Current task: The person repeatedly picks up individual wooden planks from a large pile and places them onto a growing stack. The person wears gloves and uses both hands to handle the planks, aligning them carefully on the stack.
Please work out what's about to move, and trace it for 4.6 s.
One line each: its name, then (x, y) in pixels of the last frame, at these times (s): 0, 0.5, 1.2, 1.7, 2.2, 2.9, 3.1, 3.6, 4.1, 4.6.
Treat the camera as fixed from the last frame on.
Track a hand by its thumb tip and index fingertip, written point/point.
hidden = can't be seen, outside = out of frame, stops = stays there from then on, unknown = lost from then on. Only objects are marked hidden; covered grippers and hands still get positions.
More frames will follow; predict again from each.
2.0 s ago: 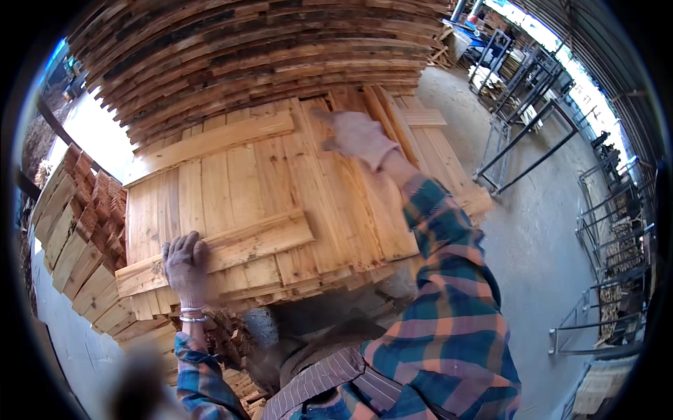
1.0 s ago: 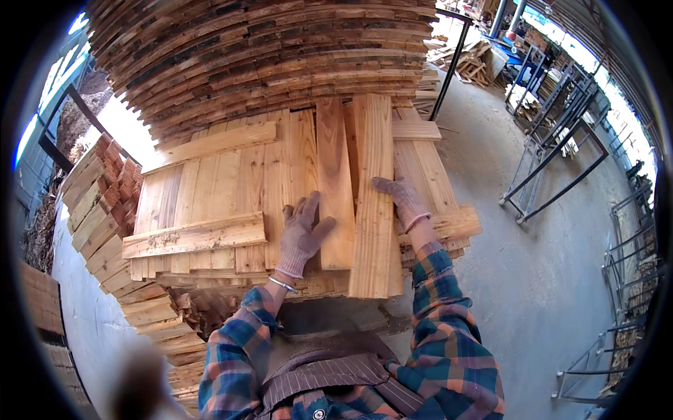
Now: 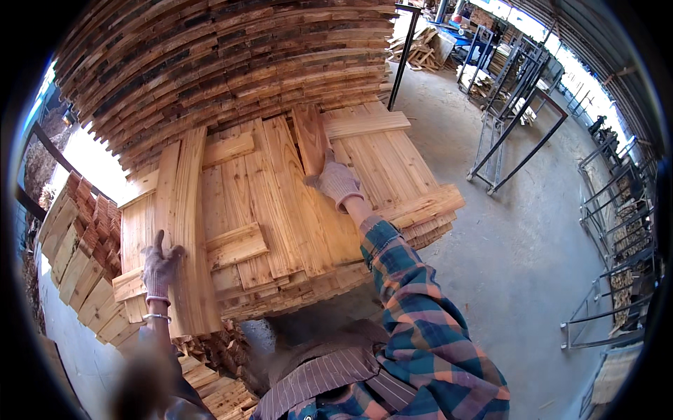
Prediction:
speckled tan wooden plank: (166, 215) (170, 227) (168, 224) (173, 249) stops
plank with dark reddish streak: (319, 173) (343, 172) hidden hidden hidden hidden hidden hidden hidden hidden
wide pale knotted plank: hidden hidden hidden hidden hidden hidden hidden outside outside (172, 410)
light brown wooden plank: hidden hidden hidden hidden hidden hidden hidden hidden (255, 409) (192, 405)
pinkish wooden plank: hidden hidden hidden hidden hidden (232, 416) (230, 417) (229, 414) (219, 405) (219, 405)
left hand: (180, 253)/(160, 234) (182, 251)/(165, 242) (193, 235)/(178, 234) (212, 382)/(213, 384) (250, 404)/(254, 409) (259, 413)/outside outside (244, 412)/(252, 419) (261, 412)/(262, 412) (188, 419)/(187, 409)
right hand: (307, 183)/(333, 148) (329, 175)/(344, 142) (345, 168)/(337, 152) (283, 352)/(281, 343) (263, 365)/(262, 358) (260, 401)/(253, 390) (265, 403)/(261, 395) (256, 393)/(253, 388) (248, 399)/(253, 395) (214, 409)/(186, 389)

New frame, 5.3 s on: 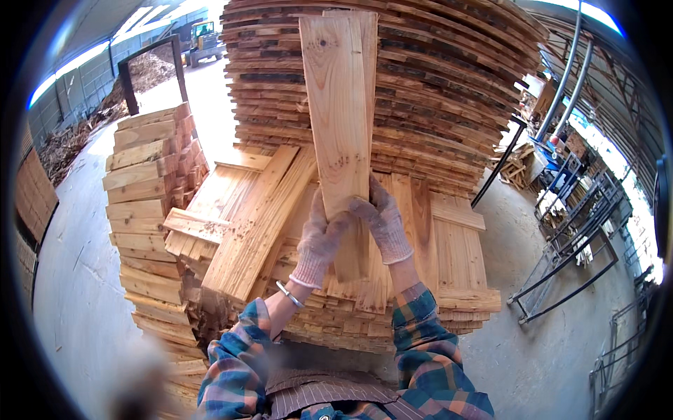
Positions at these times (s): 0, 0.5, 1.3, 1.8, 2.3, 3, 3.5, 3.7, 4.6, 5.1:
wide pale knotted plank: (336, 121) (370, 243) (368, 247) hidden hidden hidden hidden hidden hidden hidden
light brown wooden plank: (364, 142) (452, 254) (465, 249) hidden hidden hidden hidden hidden hidden hidden
yellowish wooden plank: hidden hidden hidden hidden hidden hidden hidden hidden (164, 310) (198, 335)
smooth golden wooden plank: hidden hidden hidden hidden (150, 287) (153, 292) (154, 307) (154, 310) (142, 311) (162, 330)
yellow plank with dark spots: hidden hidden hidden hidden hidden hidden (167, 300) (165, 306) (162, 314) (189, 340)
left hand: (344, 216)/(325, 189) (362, 266)/(355, 243) (380, 302)/(385, 283) (379, 336)/(380, 315) (204, 333)/(199, 339) (178, 311)/(181, 313) (170, 328)/(179, 323) (170, 326)/(180, 327) (171, 335)/(181, 335) (194, 361)/(207, 359)
right hand: (349, 202)/(358, 170) (460, 244)/(460, 247) (459, 259)/(468, 245) (409, 292)/(402, 265) (206, 303)/(207, 302) (191, 305)/(196, 301) (189, 305)/(197, 295) (189, 315)/(196, 308) (182, 329)/(184, 319) (198, 340)/(203, 346)

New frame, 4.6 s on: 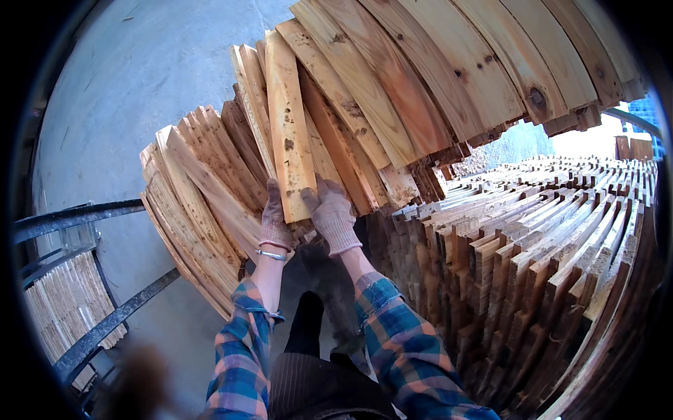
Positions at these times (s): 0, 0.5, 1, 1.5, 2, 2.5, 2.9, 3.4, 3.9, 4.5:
yellowish wooden plank: (305, 142) (336, 277) (471, 392) outside outside outside outside outside outside outside
yellow striped-grain plank: hidden hidden hidden (567, 403) (563, 389) (558, 378) (555, 387) (549, 398) outside (556, 364)
smooth golden wooden plank: (258, 115) (286, 267) outside outside (567, 406) (565, 388) (561, 400) (556, 417) hidden (597, 356)
yellow plank with dark spots: (289, 126) (307, 253) (331, 337) (575, 387) (582, 362) (581, 342) (578, 353) (581, 366) (588, 395) (611, 284)
left hand: (272, 186)/(286, 183) (295, 329)/(305, 303) (284, 405)/(293, 374) outside/(566, 403) (533, 404)/(569, 387) (534, 391)/(571, 380) (533, 400)/(572, 381) (537, 409)/(570, 386) unknown
right hand: (304, 198)/(321, 178) (323, 273)/(313, 265) outside (562, 406)/(565, 396) outside outside outside outside outside/(573, 406) (585, 354)/(583, 349)

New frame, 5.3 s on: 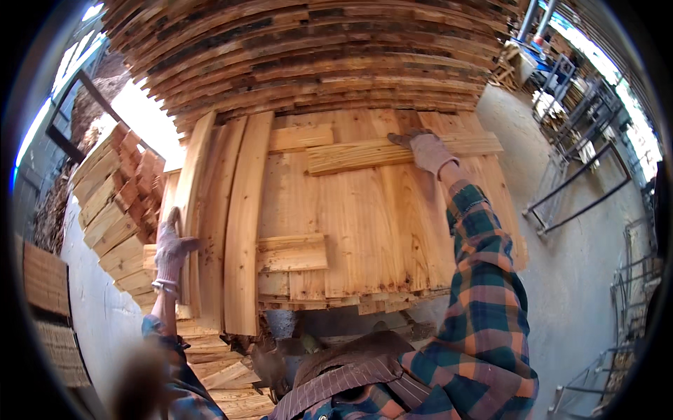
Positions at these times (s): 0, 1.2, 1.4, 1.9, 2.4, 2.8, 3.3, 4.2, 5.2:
pale long wooden plank: (245, 215) (245, 215) (245, 215) (245, 215) (245, 215) (250, 234) (235, 236) (491, 193) (491, 193)
speckled tan wooden plank: (216, 220) (216, 220) (216, 220) (216, 220) (216, 220) (216, 220) (192, 244) (194, 230) (182, 221)
smooth golden wooden plank: (197, 215) (438, 249) (428, 253) (432, 261) (412, 262) stops
yellow plank with dark spots: (189, 199) (206, 188) (187, 207) (187, 207) (189, 207) (196, 187) (178, 198) (159, 198) (176, 208)
left hand: (190, 244)/(171, 212) (209, 236)/(192, 198) (305, 274)/(300, 222) (312, 284)/(304, 240) (196, 244)/(170, 217) (198, 235)/(172, 210) (185, 225)/(169, 214) (175, 220)/(153, 204) (170, 210)/(167, 208)
right hand: (416, 153)/(390, 136) (464, 262)/(437, 227) (452, 269)/(425, 239) (436, 265)/(414, 248) (331, 242)/(325, 206) (245, 209)/(250, 200) (232, 208)/(235, 204) (216, 215)/(219, 203) (196, 204)/(199, 186)

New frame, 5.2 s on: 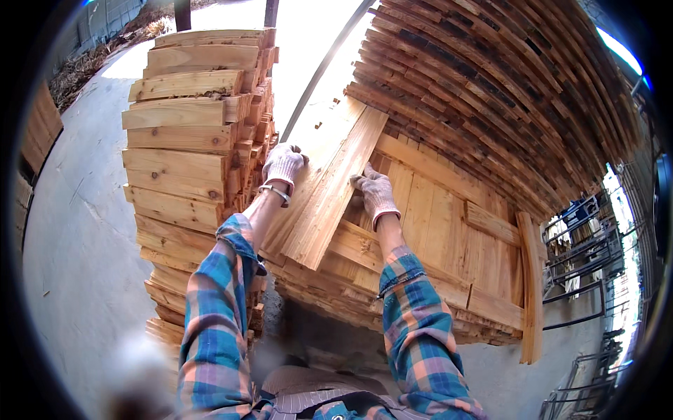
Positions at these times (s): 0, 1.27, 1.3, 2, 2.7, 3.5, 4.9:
speckled tan wooden plank: (336, 187) (359, 180) (354, 180) hidden hidden hidden hidden
left hand: (304, 160)/(296, 154) (289, 213)/(274, 201) (285, 238)/(269, 224) (245, 342)/(240, 346) (229, 319)/(233, 320) (214, 319)/(224, 318) (211, 311)/(215, 310)
right hand: (354, 179)/(359, 163) (375, 163)/(374, 153) (374, 163)/(372, 152) (261, 309)/(265, 313) (251, 310)/(252, 307) (235, 301)/(234, 288) (220, 312)/(222, 289)

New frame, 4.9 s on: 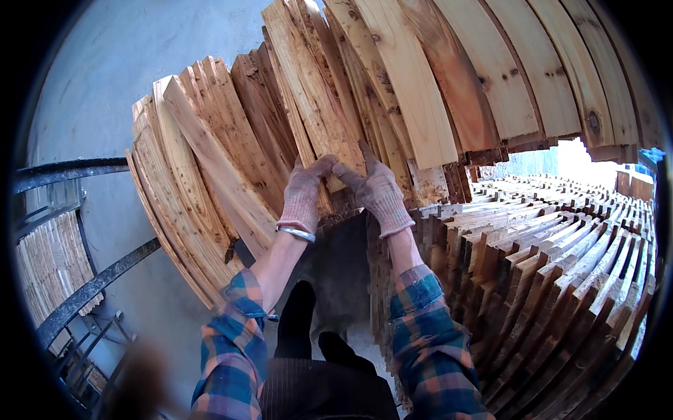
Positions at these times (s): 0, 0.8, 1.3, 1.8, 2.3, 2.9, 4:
speckled tan wooden plank: hidden hidden hidden (624, 325) (624, 325) (628, 329) (614, 289)
reddish tan wooden plank: (300, 110) (305, 183) (306, 293) hidden (593, 363) (578, 382) (578, 382)
bark-edged wooden plank: (321, 100) (329, 183) (326, 295) hidden (569, 408) stops
orange wavy-grain plank: (342, 94) (349, 177) (365, 328) hidden outside outside (564, 413)
left hand: (323, 155)/(326, 157) (325, 257)/(323, 246) (306, 331)/(317, 313) outside (584, 369)/(593, 343) (609, 358)/(631, 326) (628, 265)/(633, 236)
right hand: (334, 174)/(369, 148) (371, 235)/(369, 234) (353, 317)/(345, 301) unknown

